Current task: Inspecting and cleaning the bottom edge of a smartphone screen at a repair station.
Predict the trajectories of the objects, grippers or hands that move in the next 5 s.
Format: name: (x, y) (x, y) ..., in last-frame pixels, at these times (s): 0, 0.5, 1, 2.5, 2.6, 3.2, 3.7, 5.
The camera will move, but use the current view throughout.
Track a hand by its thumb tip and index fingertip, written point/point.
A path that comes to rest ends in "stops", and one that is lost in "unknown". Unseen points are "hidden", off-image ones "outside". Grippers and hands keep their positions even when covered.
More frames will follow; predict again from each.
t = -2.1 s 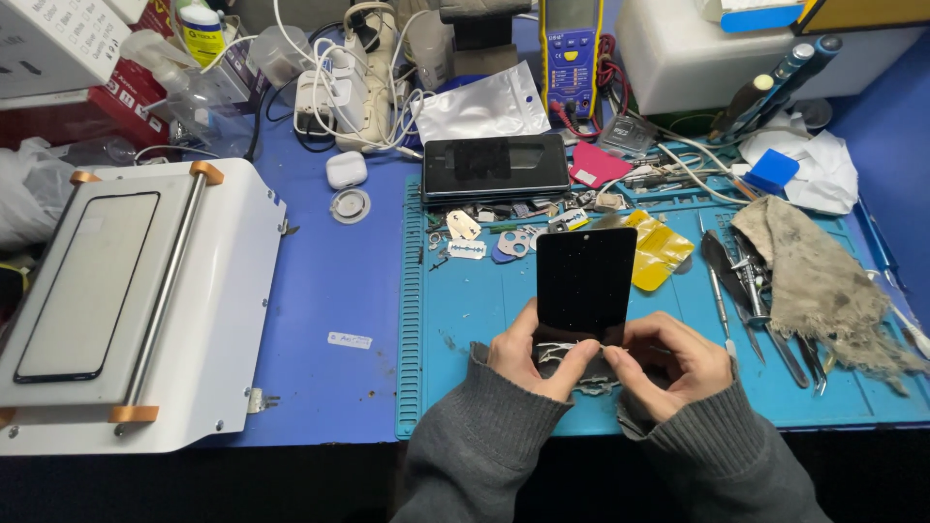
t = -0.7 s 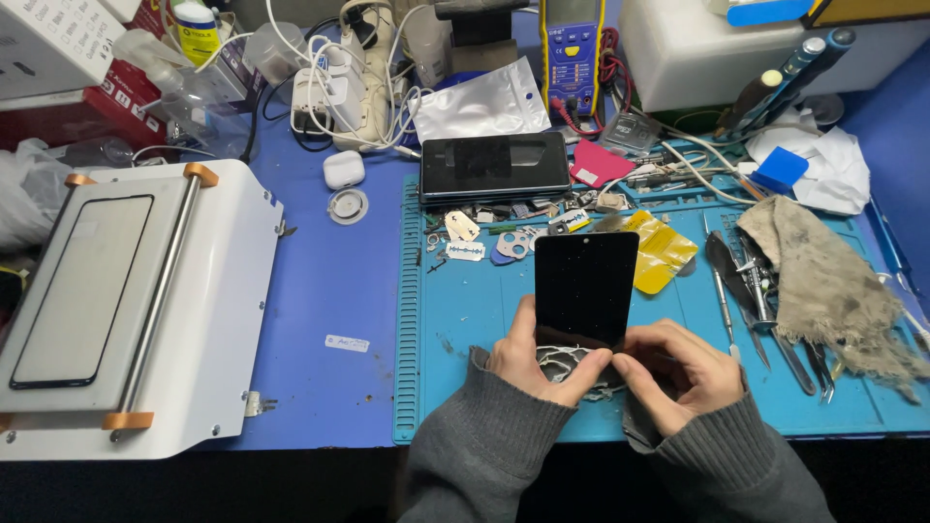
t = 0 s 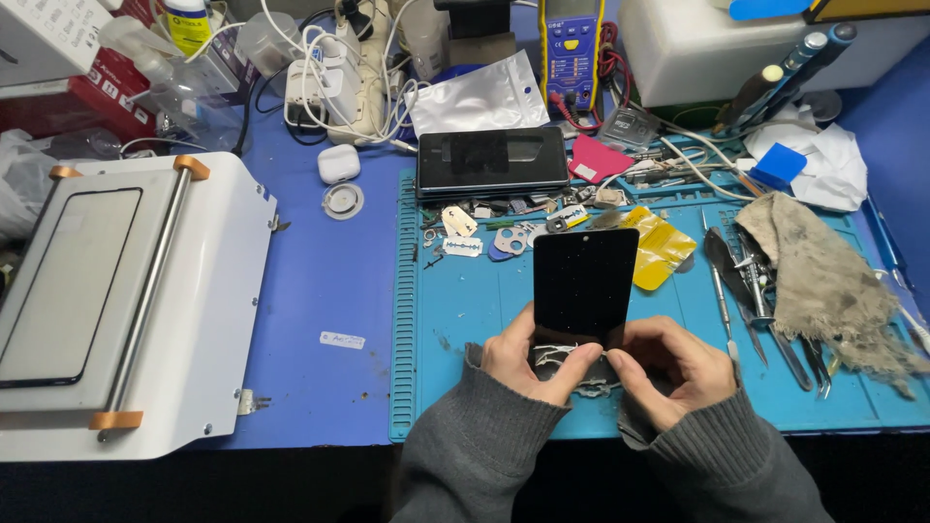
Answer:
left hand: (593, 344)/(575, 314) (588, 339)/(570, 311) (580, 347)/(567, 321) (565, 348)/(564, 325) (564, 346)/(563, 324) (566, 345)/(560, 328) (560, 334)/(548, 316) (541, 343)/(544, 321)
right hand: (616, 354)/(617, 341) (610, 357)/(614, 339) (601, 349)/(607, 330) (584, 343)/(603, 323) (583, 344)/(602, 321) (590, 343)/(602, 313) (581, 352)/(598, 324) (563, 350)/(593, 300)

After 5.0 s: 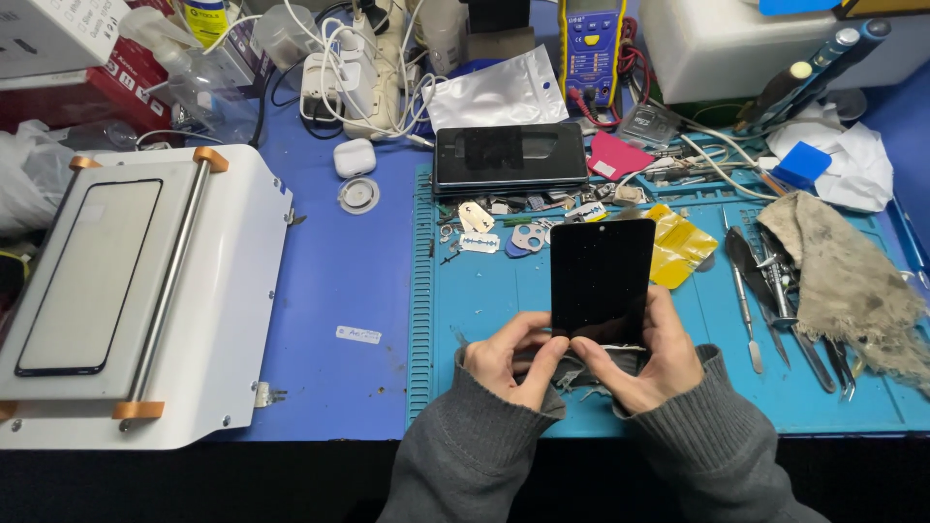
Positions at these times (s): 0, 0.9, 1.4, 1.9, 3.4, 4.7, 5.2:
left hand: (560, 340)/(563, 317) (553, 335)/(560, 323) (560, 350)/(560, 319) (557, 342)/(562, 319) (576, 345)/(572, 336) (570, 336)/(568, 340) (575, 353)/(573, 335)
right hand: (581, 347)/(611, 296) (575, 350)/(604, 294) (572, 347)/(610, 273) (580, 348)/(596, 294) (592, 353)/(600, 304) (590, 359)/(591, 327) (596, 352)/(597, 328)

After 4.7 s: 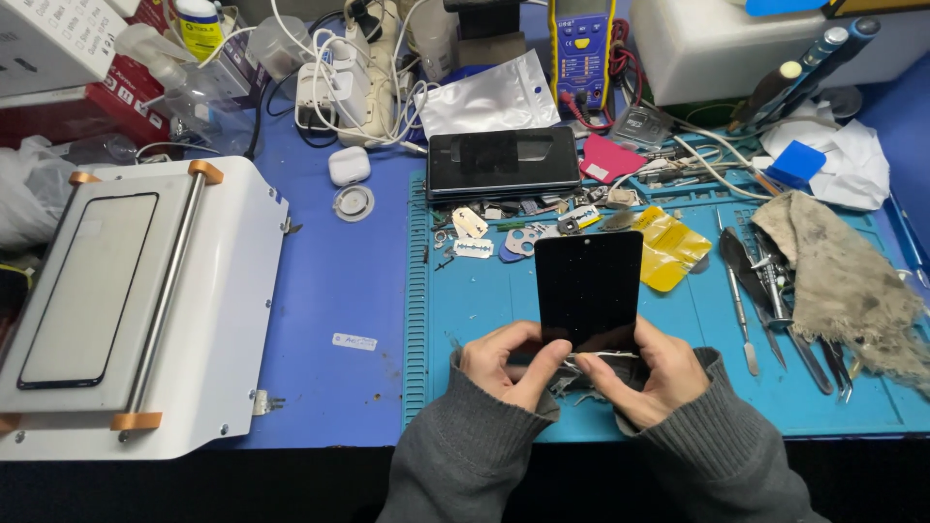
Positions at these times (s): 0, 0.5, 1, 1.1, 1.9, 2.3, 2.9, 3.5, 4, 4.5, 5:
left hand: (562, 340)/(562, 344) (568, 357)/(566, 339) (572, 355)/(567, 338) (573, 357)/(568, 336) (580, 354)/(572, 353) (580, 357)/(566, 354) (584, 366)/(576, 340) (592, 362)/(585, 348) (607, 356)/(588, 345) (606, 356)/(587, 328) (607, 358)/(579, 332)
right hand: (585, 363)/(586, 330) (590, 355)/(592, 331) (590, 356)/(589, 314) (595, 352)/(594, 309) (604, 360)/(596, 349) (605, 355)/(611, 357) (617, 357)/(626, 360) (612, 369)/(627, 365) (621, 360)/(629, 361) (629, 360)/(633, 367) (621, 371)/(630, 367)

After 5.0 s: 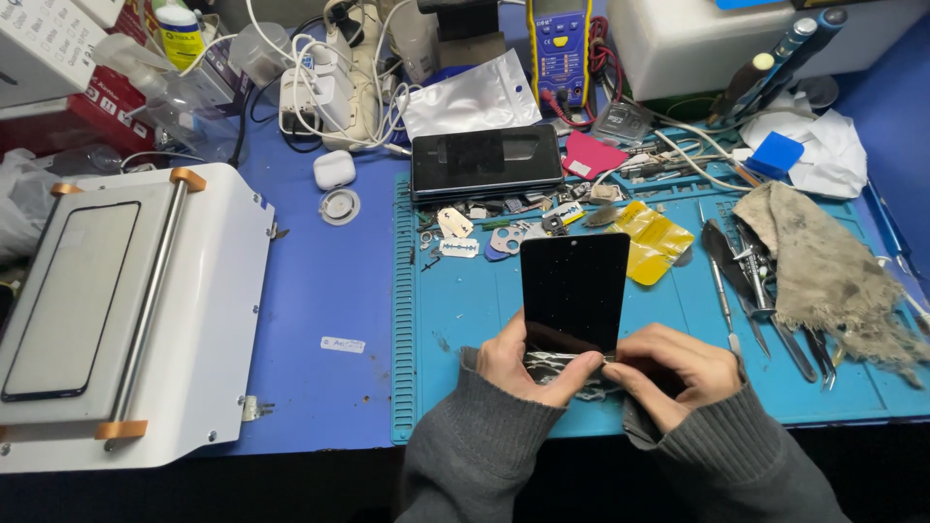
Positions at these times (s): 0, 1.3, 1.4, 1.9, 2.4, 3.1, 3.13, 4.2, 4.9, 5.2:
left hand: (593, 354)/(565, 329) (588, 353)/(553, 308) (589, 350)/(561, 311) (591, 343)/(570, 327) (590, 355)/(576, 327) (586, 353)/(574, 323) (586, 353)/(575, 325) (599, 355)/(567, 314) (603, 353)/(571, 317) (596, 353)/(576, 330)
right hand: (608, 366)/(616, 362) (607, 360)/(608, 356) (610, 353)/(608, 349) (617, 342)/(614, 334) (639, 345)/(638, 344) (616, 350)/(618, 347) (617, 352)/(619, 349) (622, 354)/(615, 349) (619, 355)/(619, 355) (612, 361)/(622, 363)

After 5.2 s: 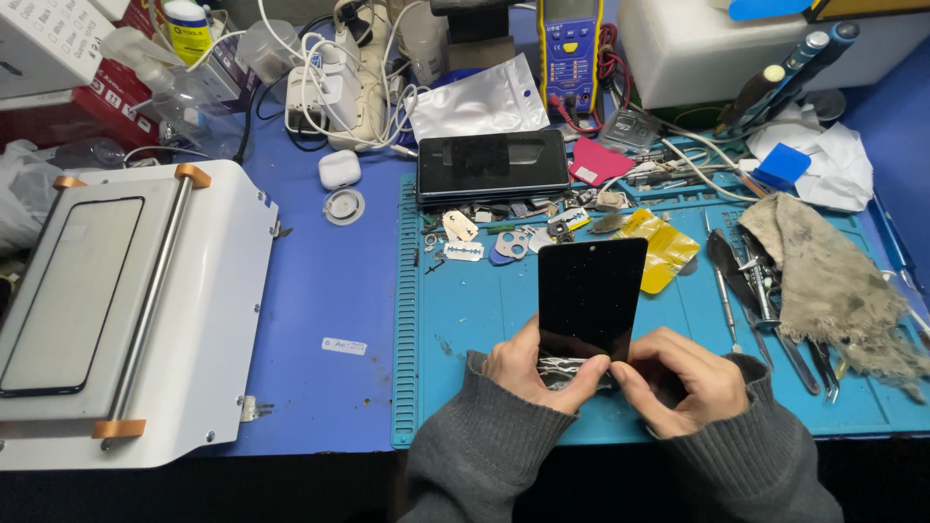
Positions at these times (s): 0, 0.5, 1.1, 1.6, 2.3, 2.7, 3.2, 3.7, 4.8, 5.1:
left hand: (601, 359)/(581, 335) (596, 358)/(575, 318) (586, 368)/(577, 343) (591, 359)/(580, 347) (596, 357)/(584, 347) (594, 365)/(583, 344) (600, 359)/(576, 342) (598, 367)/(568, 315) (599, 361)/(575, 333) (599, 365)/(573, 324)
right hand: (616, 367)/(626, 369) (612, 361)/(624, 368) (609, 356)/(621, 362) (606, 368)/(614, 362) (610, 366)/(622, 369) (615, 362)/(622, 365) (611, 369)/(623, 368) (620, 359)/(619, 358) (623, 366)/(615, 352) (622, 358)/(619, 360)

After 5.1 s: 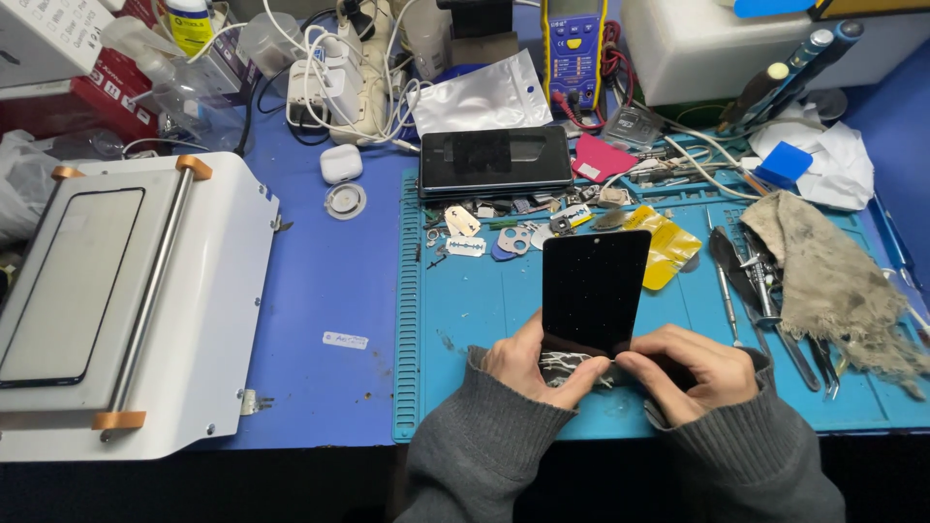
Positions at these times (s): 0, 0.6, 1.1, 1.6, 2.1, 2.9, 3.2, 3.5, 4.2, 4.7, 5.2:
left hand: (603, 359)/(577, 319) (587, 354)/(575, 327) (587, 355)/(571, 330) (607, 360)/(580, 338) (606, 363)/(569, 327) (603, 376)/(548, 299) (600, 356)/(574, 328) (596, 365)/(570, 316) (604, 364)/(559, 303) stops
right hand: (625, 353)/(622, 355) (627, 357)/(620, 352) (624, 372)/(625, 356) (622, 369)/(626, 361) (619, 365)/(622, 359) (614, 361)/(620, 358) (611, 368)/(624, 362) (619, 363)/(622, 360) stops

